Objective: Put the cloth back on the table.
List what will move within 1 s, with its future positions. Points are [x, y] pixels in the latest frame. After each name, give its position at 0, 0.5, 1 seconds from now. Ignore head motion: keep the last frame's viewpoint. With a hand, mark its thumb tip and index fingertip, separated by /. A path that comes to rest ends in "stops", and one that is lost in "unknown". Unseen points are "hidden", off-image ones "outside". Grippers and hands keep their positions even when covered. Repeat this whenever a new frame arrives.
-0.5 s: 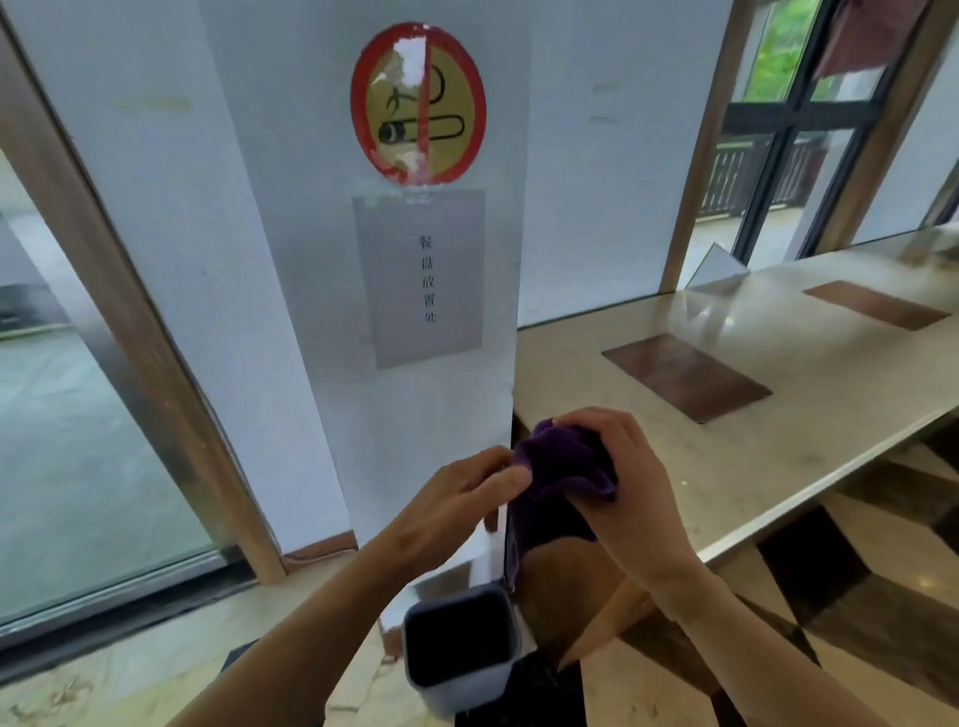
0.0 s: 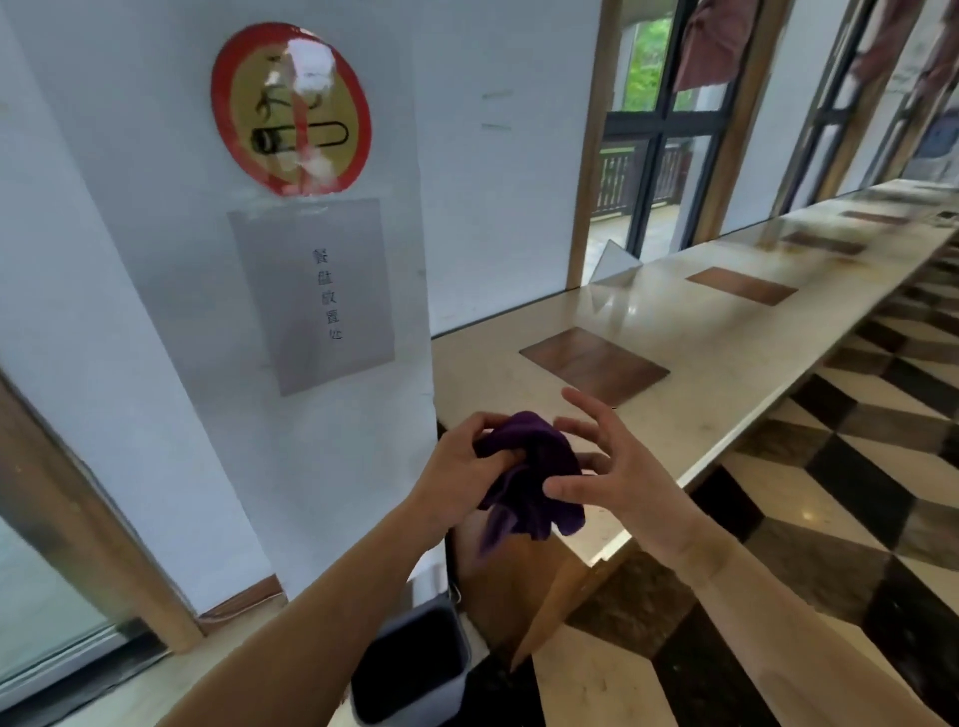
purple cloth: [527, 474] [675, 401] [643, 391]
left hand: [524, 444]/[521, 421] [675, 378]/[668, 366] [619, 392]/[622, 366]
right hand: [536, 491]/[556, 396] [704, 373]/[683, 357] [679, 372]/[675, 363]

